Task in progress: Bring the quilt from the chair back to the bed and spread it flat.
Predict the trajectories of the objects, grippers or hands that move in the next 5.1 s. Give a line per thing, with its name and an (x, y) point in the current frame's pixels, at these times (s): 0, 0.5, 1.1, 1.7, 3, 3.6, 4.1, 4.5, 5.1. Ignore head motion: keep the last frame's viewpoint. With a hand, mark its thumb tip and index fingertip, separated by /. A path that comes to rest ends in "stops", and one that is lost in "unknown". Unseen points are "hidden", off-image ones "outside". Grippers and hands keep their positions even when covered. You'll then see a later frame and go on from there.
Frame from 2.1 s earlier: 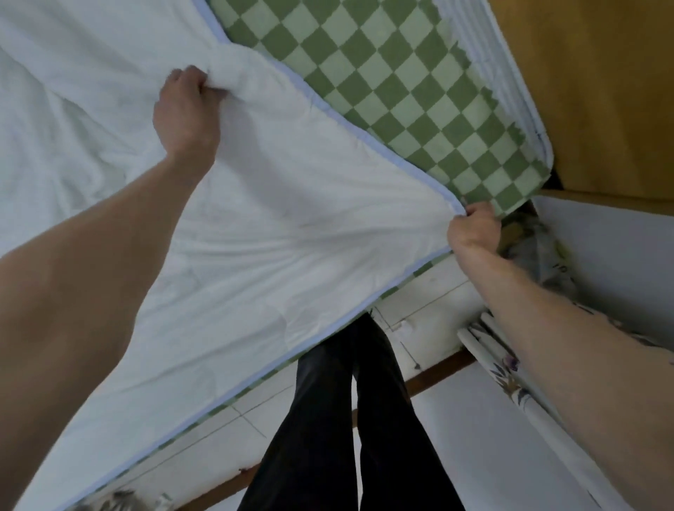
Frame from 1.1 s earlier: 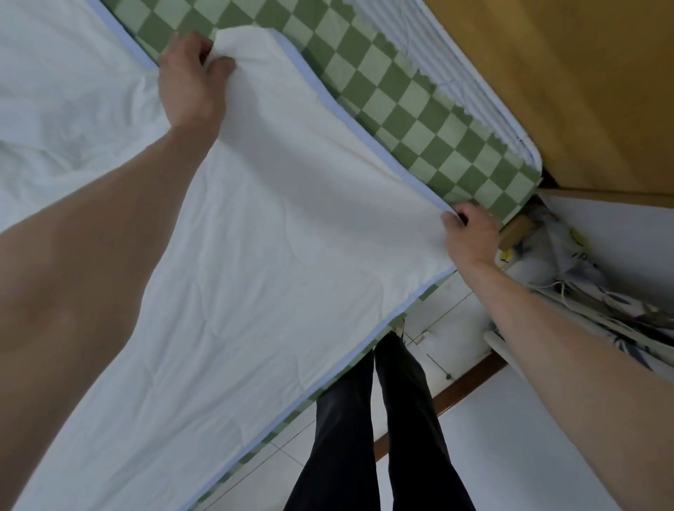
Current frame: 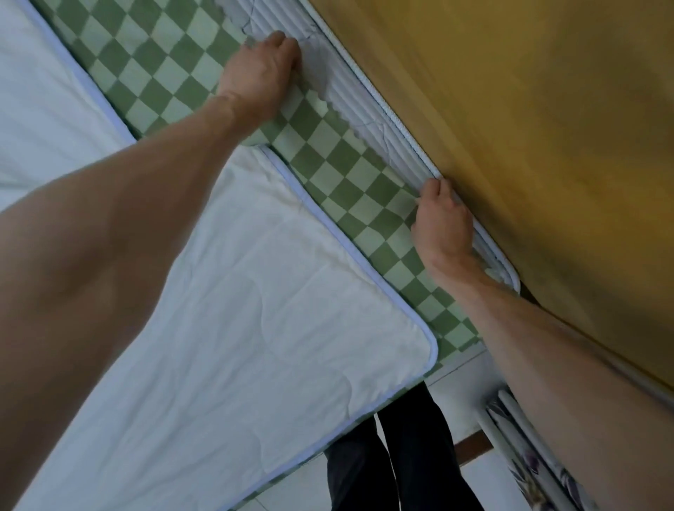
white quilt with blue trim: (216, 316) (216, 316) (121, 351) (129, 389) (79, 473) (103, 463) (115, 472) (121, 469) (122, 463)
left hand: (285, 65)/(285, 62) (302, 117)/(308, 81) (351, 332)/(317, 298) (337, 494)/(325, 453) outside outside outside outside outside
right hand: (435, 204)/(429, 196) (394, 238)/(388, 212) (326, 273)/(315, 233) (305, 430)/(262, 417) outside outside outside outside outside

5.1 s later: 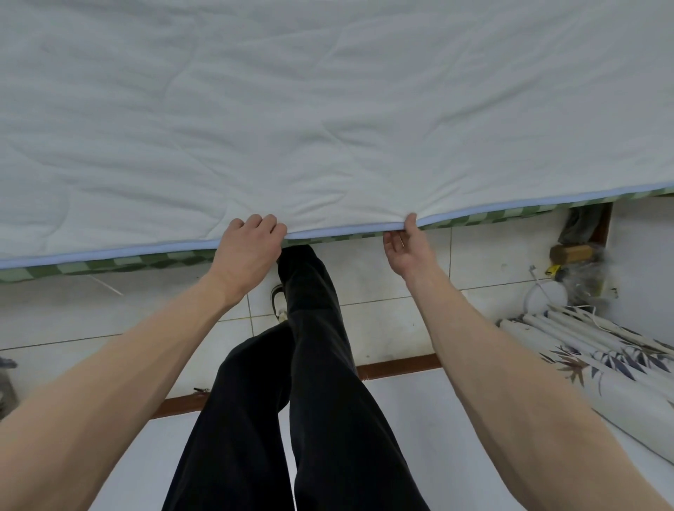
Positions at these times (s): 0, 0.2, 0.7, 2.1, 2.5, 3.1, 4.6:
white quilt with blue trim: (337, 111) (340, 109) (350, 109) (71, 87) (31, 90) outside hidden
left hand: (257, 244)/(264, 243) (262, 243)/(267, 237) (298, 236)/(307, 231) outside outside outside unknown
right hand: (408, 213)/(397, 219) (410, 217)/(403, 218) (441, 211)/(435, 213) (93, 245)/(100, 251) (19, 253)/(10, 259) outside unknown

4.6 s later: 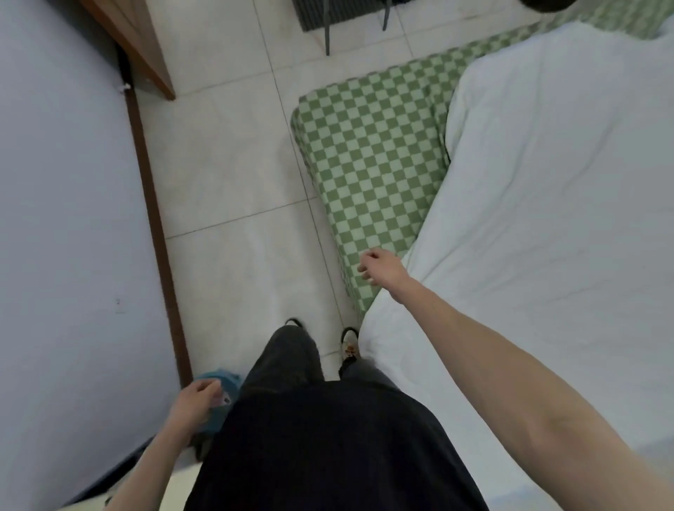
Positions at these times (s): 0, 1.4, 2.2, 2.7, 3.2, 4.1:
white quilt with blue trim: (558, 242) (531, 217) (523, 240) (525, 223) (540, 254) (524, 232)
left hand: (220, 387)/(223, 392) (420, 154)/(420, 158) (519, 158)/(516, 157) (457, 176)/(478, 182) (575, 166)/(591, 175) (498, 196)/(495, 210)
right hand: (366, 259)/(361, 266) (435, 200)/(458, 205) (458, 213)/(473, 226) (503, 232)/(488, 230) (524, 255)/(532, 260) (473, 223)/(486, 223)

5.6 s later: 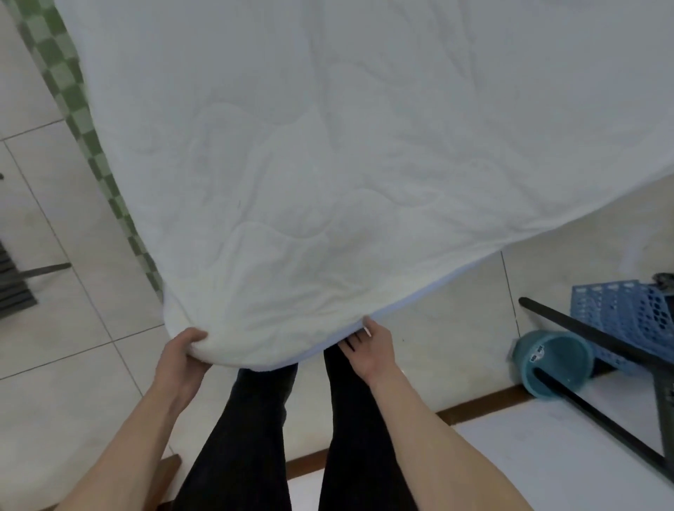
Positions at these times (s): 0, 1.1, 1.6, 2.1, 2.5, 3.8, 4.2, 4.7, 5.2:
white quilt with blue trim: (369, 142) (294, 167) (295, 177) (296, 142) (298, 99) outside outside outside outside
left hand: (205, 335)/(206, 319) (173, 313)/(166, 314) (167, 304)/(163, 306) (160, 269)/(147, 268) (82, 156)/(92, 165) outside outside outside outside
right hand: (359, 320)/(350, 319) (250, 367)/(251, 352) (254, 361)/(262, 354) (254, 273)/(263, 256) (226, 240)/(258, 210) (65, 67)/(117, 105) outside outside outside

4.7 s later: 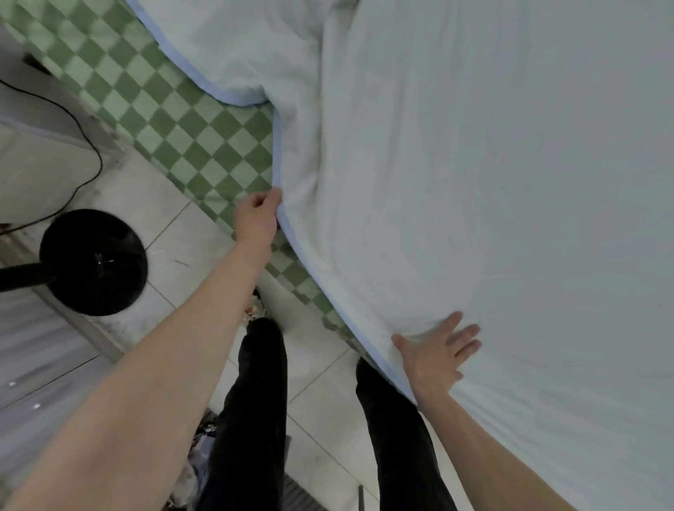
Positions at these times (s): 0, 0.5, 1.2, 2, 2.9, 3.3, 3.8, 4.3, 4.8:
white quilt with blue trim: (495, 200) (432, 129) (366, 37) outside outside outside outside outside outside
left hand: (273, 192)/(278, 206) (174, 81)/(186, 103) (77, 1)/(82, 20) outside outside outside outside outside outside
right hand: (395, 337)/(462, 317) (292, 238)/(358, 259) (255, 199)/(320, 221) (214, 152)/(279, 168) (85, 63)/(118, 48) (94, 102)/(90, 90) (88, 90)/(97, 84) outside outside

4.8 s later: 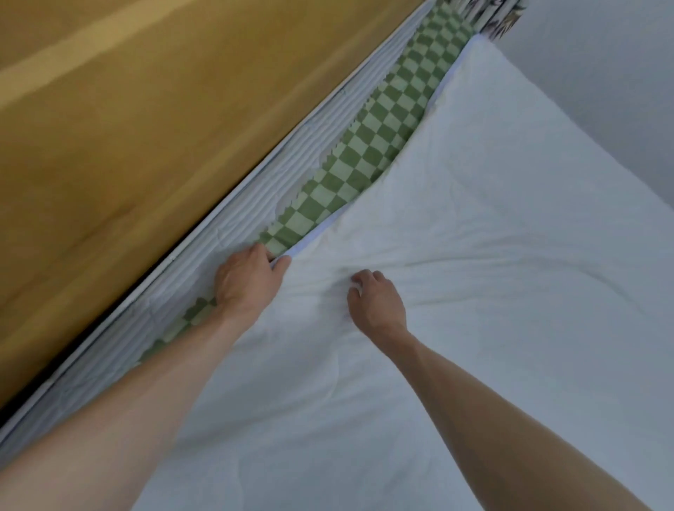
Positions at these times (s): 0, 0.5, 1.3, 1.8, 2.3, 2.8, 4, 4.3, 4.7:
white quilt with blue trim: (474, 316) (426, 305) (440, 257) (447, 236) (435, 222) (438, 226) (419, 231) (396, 263) (362, 323)
left hand: (285, 256)/(267, 270) (275, 240)/(268, 252) (278, 247)/(267, 225) (276, 254)/(268, 228) (277, 256)/(268, 232) (275, 256)/(268, 231) (275, 254)/(267, 230) (276, 250)/(268, 227) (274, 244)/(266, 227)
right hand: (357, 286)/(357, 277) (367, 192)/(357, 190) (373, 165)/(365, 162) (379, 141)/(373, 137) (400, 114)/(393, 114) (412, 119)/(409, 116) (382, 114)/(379, 116) (362, 167)/(360, 166) (294, 214)/(280, 204)

